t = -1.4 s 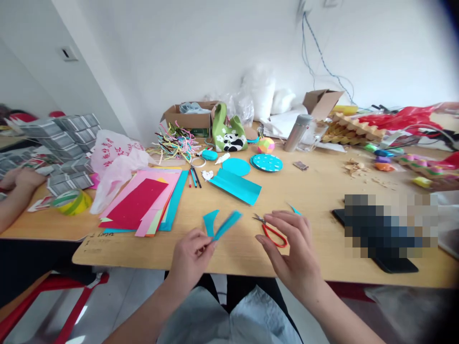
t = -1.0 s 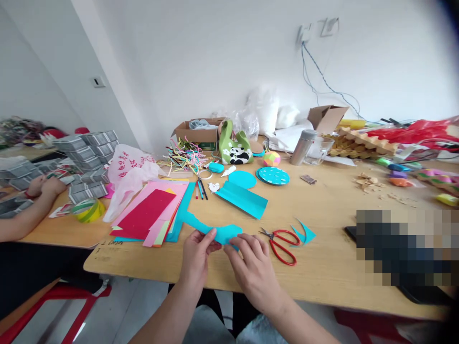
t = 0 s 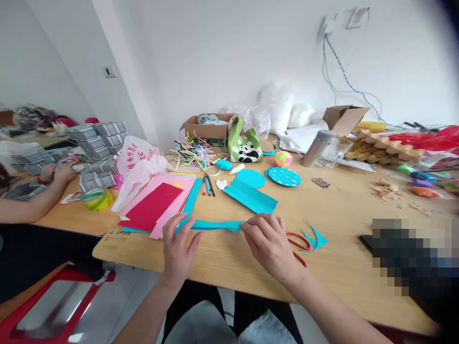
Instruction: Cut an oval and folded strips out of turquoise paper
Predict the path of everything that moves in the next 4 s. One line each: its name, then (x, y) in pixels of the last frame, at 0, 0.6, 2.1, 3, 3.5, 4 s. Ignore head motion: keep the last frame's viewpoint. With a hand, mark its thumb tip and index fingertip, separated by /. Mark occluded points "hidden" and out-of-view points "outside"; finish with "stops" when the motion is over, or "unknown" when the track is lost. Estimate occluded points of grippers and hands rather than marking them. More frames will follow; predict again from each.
turquoise paper piece with curved cutout: (215, 226) (233, 244) (232, 264) stops
left hand: (198, 233)/(196, 219) (195, 250)/(209, 246) (197, 260)/(193, 269) (195, 255)/(190, 266) (195, 258)/(192, 266) (195, 259)/(194, 262)
right hand: (249, 232)/(243, 231) (253, 255)/(243, 249) (248, 258)/(252, 264) (248, 252)/(251, 260) (247, 252)/(253, 262) (249, 259)/(254, 262)

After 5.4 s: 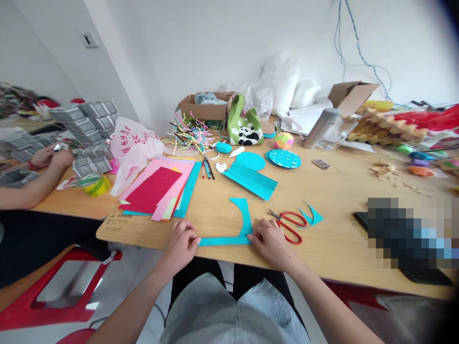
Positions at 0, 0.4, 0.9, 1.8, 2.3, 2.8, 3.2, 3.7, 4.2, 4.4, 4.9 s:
turquoise paper piece with curved cutout: (232, 241) (225, 221) (224, 229) (229, 238) stops
left hand: (197, 237)/(197, 246) (189, 229)/(187, 237) (191, 230)/(189, 237) (195, 234)/(193, 242) stops
right hand: (249, 235)/(256, 243) (257, 225)/(264, 238) (236, 222)/(242, 227) (247, 233)/(251, 241) (248, 230)/(253, 239) (247, 230)/(252, 239) (247, 230)/(251, 238) (247, 231)/(251, 239) (248, 232)/(250, 239) (247, 232)/(250, 240) (248, 235)/(251, 242)

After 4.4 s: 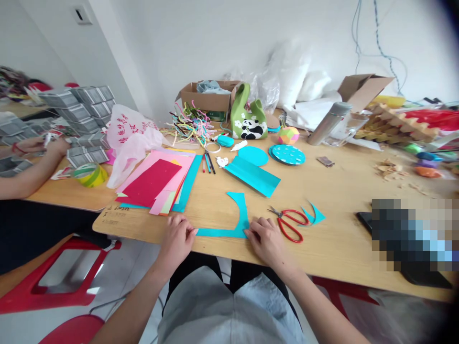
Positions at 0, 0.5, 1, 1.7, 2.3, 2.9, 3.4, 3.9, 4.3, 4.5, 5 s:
turquoise paper piece with curved cutout: (229, 233) (229, 234) (229, 234) (229, 234) (229, 235) (228, 235) (228, 236) (227, 234) (226, 236) (224, 238) (241, 241)
left hand: (195, 228)/(191, 234) (194, 228)/(191, 234) (194, 228)/(193, 235) (199, 244)/(206, 235) (203, 236)/(205, 230) (201, 242)/(213, 234) (212, 251)/(218, 234) (222, 260)/(224, 237) (212, 256)/(222, 236) (215, 257)/(218, 233) (227, 251)/(234, 242)
right hand: (247, 229)/(249, 236) (248, 232)/(251, 239) (248, 233)/(251, 239) (249, 243)/(237, 236) (254, 245)/(239, 235) (253, 246)/(238, 235) (254, 247)/(239, 235) (240, 262)/(233, 234) (233, 269)/(228, 236) (238, 259)/(229, 242) (245, 260)/(232, 252)

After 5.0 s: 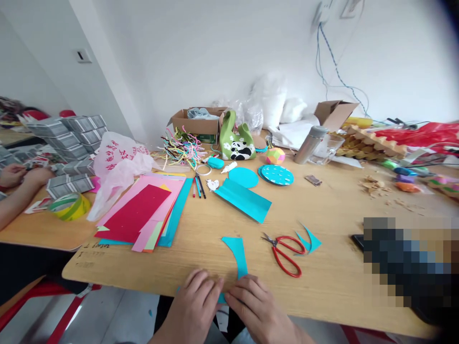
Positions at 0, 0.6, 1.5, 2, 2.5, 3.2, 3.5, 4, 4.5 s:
turquoise paper piece with curved cutout: (232, 283) (205, 226) (199, 220) (197, 226) (204, 223) (209, 214) (206, 205) stops
red-handled scissors: (283, 251) (283, 251) (283, 251) (281, 250) (279, 252) (248, 220) (227, 216) (232, 209) (234, 207)
left hand: (217, 298)/(225, 283) (201, 224)/(211, 227) (202, 214)/(201, 218) (198, 210)/(204, 207) (197, 205)/(197, 201) (207, 192)/(204, 190) (204, 190)/(200, 190) (212, 198)/(210, 198) (207, 198)/(203, 202)
right hand: (237, 311)/(222, 299) (229, 222)/(234, 231) (243, 218)/(240, 215) (293, 260)/(277, 249) (293, 258)/(280, 250) (232, 228)/(243, 227) (210, 228)/(222, 222) (218, 216)/(227, 215) (220, 214)/(227, 213)

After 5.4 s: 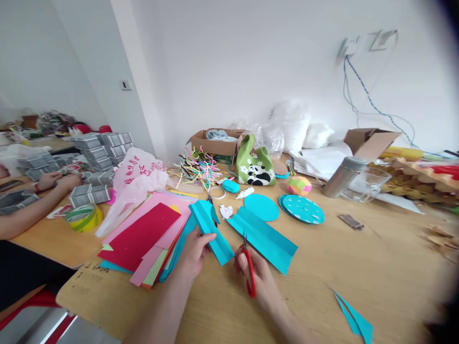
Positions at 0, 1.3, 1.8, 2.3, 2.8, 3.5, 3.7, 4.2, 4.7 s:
red-handled scissors: (247, 267) (240, 283) stops
right hand: (236, 253)/(239, 267) (225, 268)/(232, 289) (225, 267)/(228, 289) (225, 267)/(230, 288) stops

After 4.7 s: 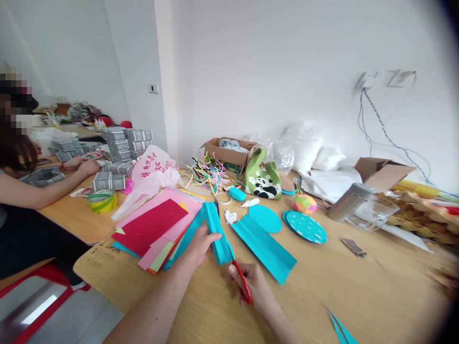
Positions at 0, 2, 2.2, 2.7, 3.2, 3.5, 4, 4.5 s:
turquoise paper piece with curved cutout: (218, 233) hidden (223, 241) (225, 243) (225, 245) (225, 246) stops

